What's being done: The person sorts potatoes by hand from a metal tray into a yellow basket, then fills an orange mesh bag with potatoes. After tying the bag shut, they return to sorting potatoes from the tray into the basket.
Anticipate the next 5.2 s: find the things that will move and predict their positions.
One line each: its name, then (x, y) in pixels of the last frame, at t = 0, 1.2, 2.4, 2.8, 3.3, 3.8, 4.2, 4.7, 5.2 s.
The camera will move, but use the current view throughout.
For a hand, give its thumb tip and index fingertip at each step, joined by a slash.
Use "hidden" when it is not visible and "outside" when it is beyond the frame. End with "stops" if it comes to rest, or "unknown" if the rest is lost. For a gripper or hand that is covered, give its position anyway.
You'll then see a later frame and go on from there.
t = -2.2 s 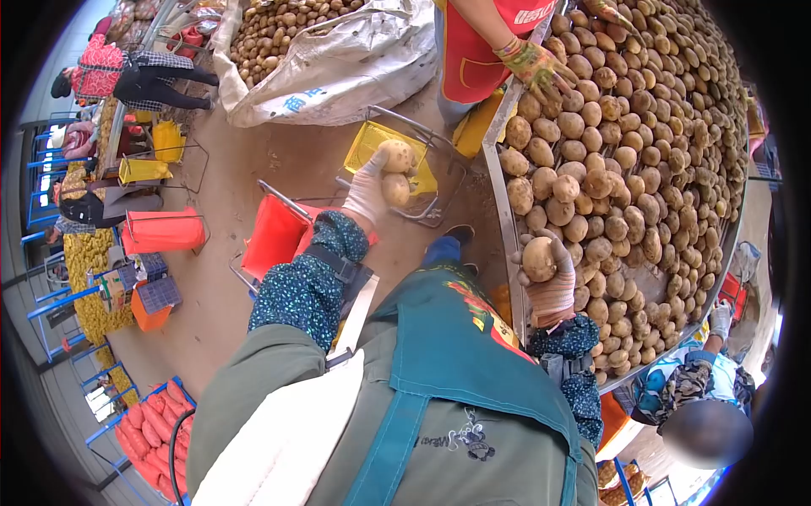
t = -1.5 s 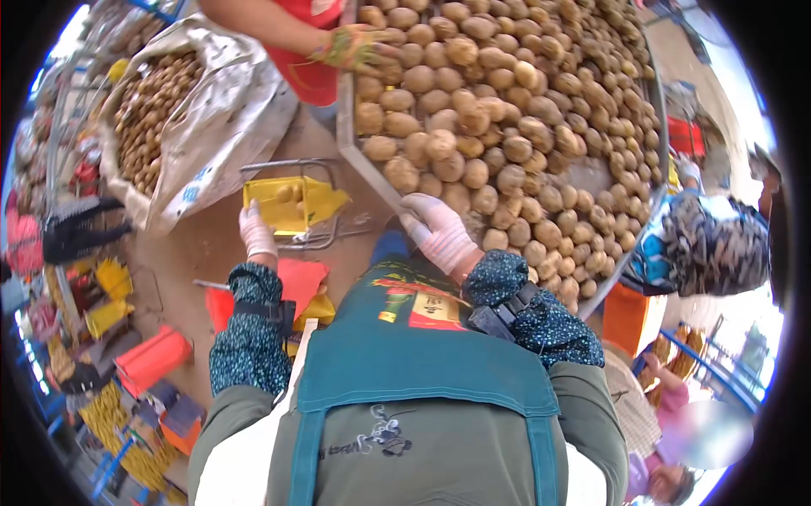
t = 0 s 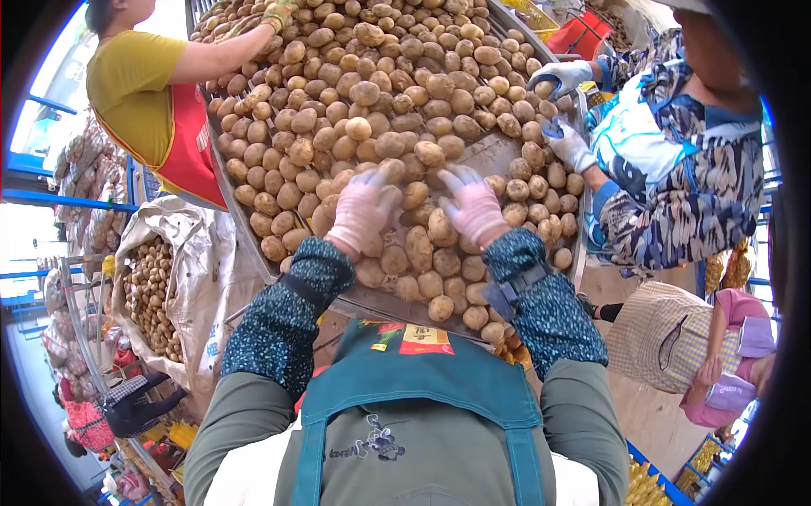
handful of potatoes: hidden hidden (388, 225) (404, 279) (394, 293) (285, 364) (266, 341) hidden hidden
round potato: hidden hidden (434, 193) (440, 244) (343, 309) (275, 352) hidden hidden hidden
left hand: (394, 193)/(389, 171) (347, 135)/(345, 127) (369, 207)/(395, 193) (397, 267)/(416, 238) (389, 255)/(430, 262) (258, 352)/(278, 347) (247, 328)/(249, 330) (293, 229)/(296, 224) (306, 186)/(308, 175)
right hand: (443, 202)/(443, 173) (367, 149)/(360, 135) (453, 187)/(443, 177) (425, 254)/(441, 225) (396, 308)/(398, 275) (460, 329)/(455, 313) (453, 324)/(444, 305) (338, 271)/(320, 260) (347, 200)/(348, 169)

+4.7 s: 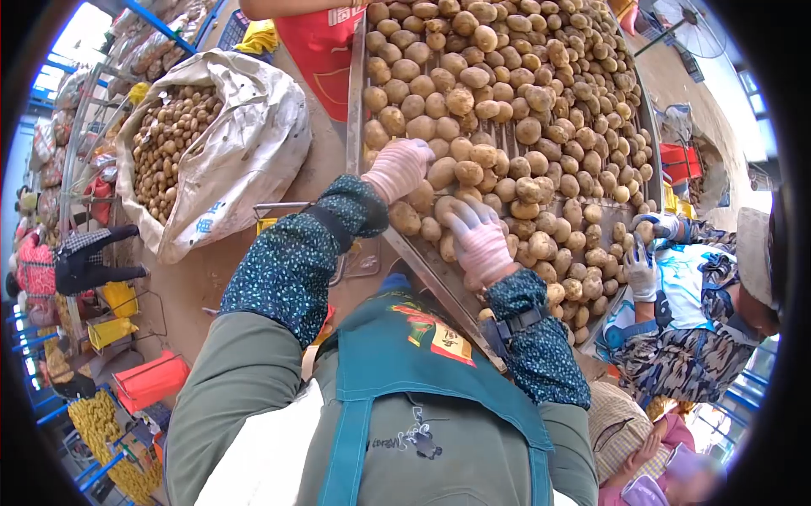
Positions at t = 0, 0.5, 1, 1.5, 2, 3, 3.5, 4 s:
pair of potatoes: hidden hidden hidden hidden hidden hidden (433, 127) (283, 230)
left hand: (426, 166)/(431, 163) (451, 135)/(457, 127) (475, 164)/(474, 146) (463, 170)/(462, 175) (428, 135)/(435, 117) (437, 132)/(443, 117) (440, 136)/(435, 117) (273, 213)/(284, 212)
right hand: (459, 233)/(451, 213) (484, 174)/(501, 150) (509, 209)/(512, 184) (529, 210)/(535, 195) (502, 208)/(508, 175) (507, 231)/(515, 197) stops

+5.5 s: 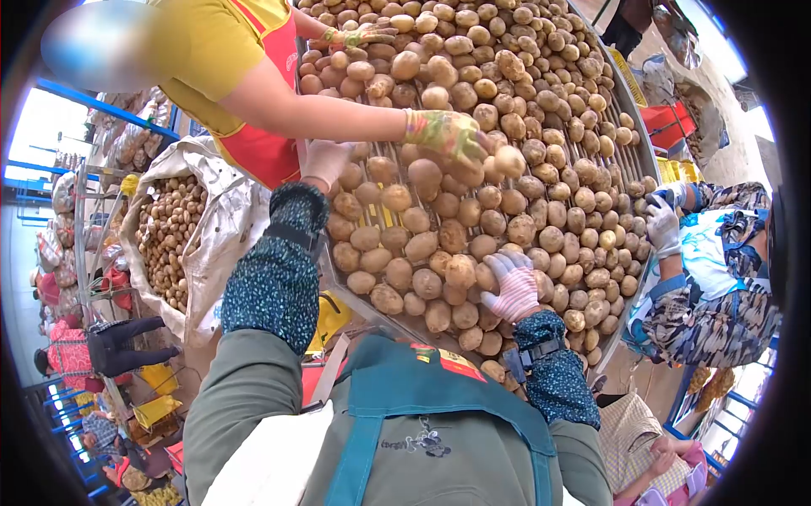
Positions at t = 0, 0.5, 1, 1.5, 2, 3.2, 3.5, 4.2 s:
pair of potatoes: hidden hidden hidden (341, 237) (290, 334) hidden hidden hidden
large pale potato: hidden hidden hidden hidden hidden (534, 249) (530, 287) (519, 317)
left hand: (350, 141)/(347, 130) (363, 144)/(357, 124) (381, 146)/(372, 119) (333, 226)/(347, 203) (281, 322)/(292, 317) (504, 243)/(514, 250) (531, 269)/(539, 276) (522, 312)/(526, 282)
right hand: (485, 294)/(488, 258) (489, 295)/(493, 260) (487, 295)/(491, 259) (483, 295)/(488, 258) (482, 295)/(487, 259) (524, 264)/(556, 232) (533, 300)/(548, 281) (545, 317)/(548, 304)

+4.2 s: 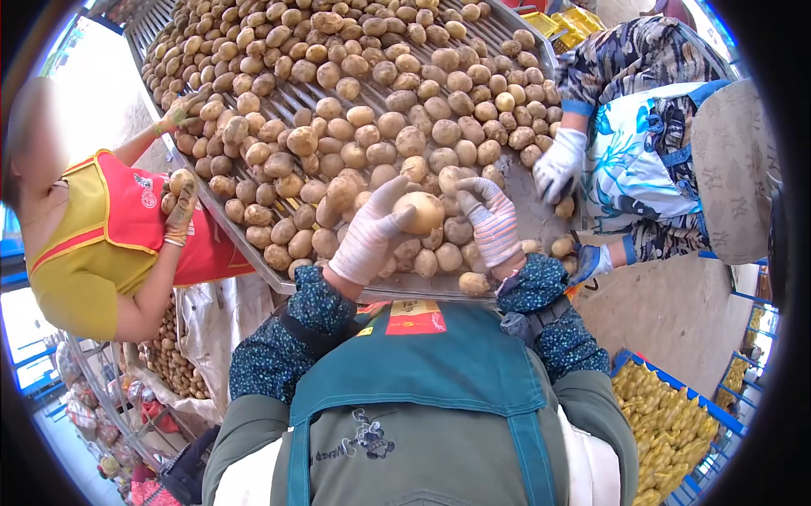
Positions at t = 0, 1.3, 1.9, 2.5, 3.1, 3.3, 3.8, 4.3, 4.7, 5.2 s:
large pale potato: (419, 213) (307, 278) (306, 286) (284, 370) hidden hidden hidden hidden hidden hidden
pale round potato: hidden (324, 102) (298, 242) hidden hidden hidden hidden hidden hidden hidden
left hand: (407, 203)/(412, 179) (289, 248)/(301, 240) (275, 244)/(308, 231) (259, 350)/(263, 347) (311, 246)/(301, 229) (357, 207)/(340, 181) (493, 311)/(512, 293) (510, 275)/(522, 262) (510, 285)/(522, 272) (509, 289)/(523, 278)
right hand: (453, 199)/(450, 185) (316, 107)/(324, 88) (442, 238)/(441, 203) (444, 244)/(441, 215) (453, 284)/(441, 262) (460, 281)/(452, 259) (521, 274)/(530, 264) (515, 290)/(527, 276) (516, 288)/(525, 274) (534, 321)/(544, 304)

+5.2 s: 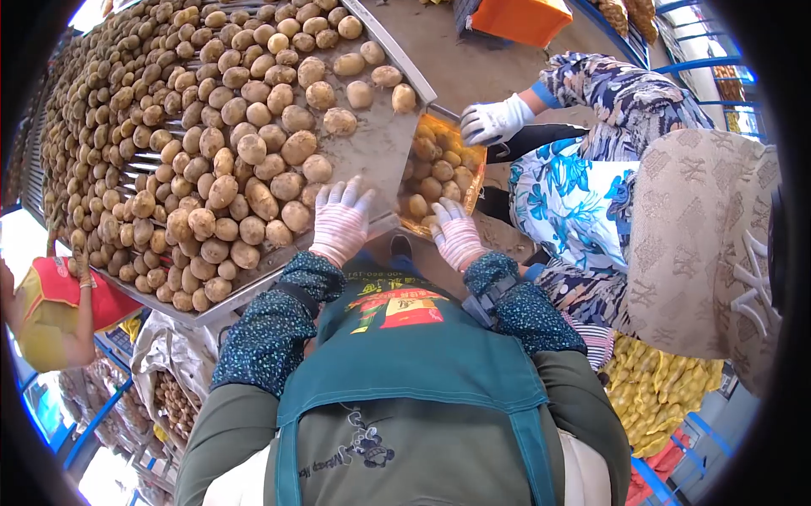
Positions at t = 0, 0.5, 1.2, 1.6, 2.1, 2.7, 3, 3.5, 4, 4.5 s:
left hand: (363, 214)/(372, 194) (363, 213)/(370, 193) (366, 220)/(369, 193) (362, 215)/(371, 195) (359, 211)/(370, 195) (359, 214)/(369, 198) (359, 213)/(369, 197) (363, 219)/(374, 201) (440, 231)/(430, 214) (418, 195)/(387, 190)
right hand: (433, 228)/(434, 204) (448, 233)/(452, 223) (403, 173)/(408, 152) (403, 228)/(395, 214) (426, 250)/(423, 228) (443, 274)/(452, 261) (453, 268)/(448, 258) (457, 245)/(464, 231) (456, 226)/(460, 227) (458, 229)/(461, 233)

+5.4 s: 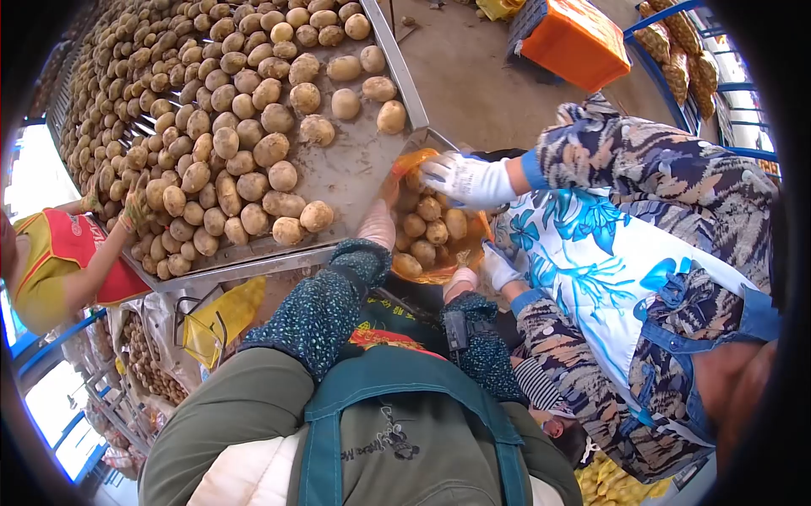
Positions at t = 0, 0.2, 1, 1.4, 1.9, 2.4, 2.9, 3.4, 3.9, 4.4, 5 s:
orange mesh bag of potatoes: (433, 221) (434, 227) (439, 241) (442, 244) (442, 246) (445, 252) (459, 259) (510, 282) (586, 287) (594, 245) (621, 227)
left hand: (386, 212)/(381, 210) (386, 214)/(381, 212) (395, 236)/(396, 229) (387, 239)/(390, 239) (391, 252)/(394, 246) (384, 242)/(384, 232) (397, 242)/(400, 237) (450, 289)/(450, 286) (539, 301)/(538, 289) (551, 256)/(548, 253) (588, 246)/(581, 244)
right hand: (456, 228)/(461, 230) (447, 253)/(454, 247) (472, 265)/(473, 279) (472, 263)/(469, 266) (466, 259)/(465, 265) (468, 274)/(464, 278) (477, 282)/(470, 284) (530, 290)/(522, 291) (603, 286)/(597, 286) (610, 251)/(606, 253) (624, 238)/(621, 241)

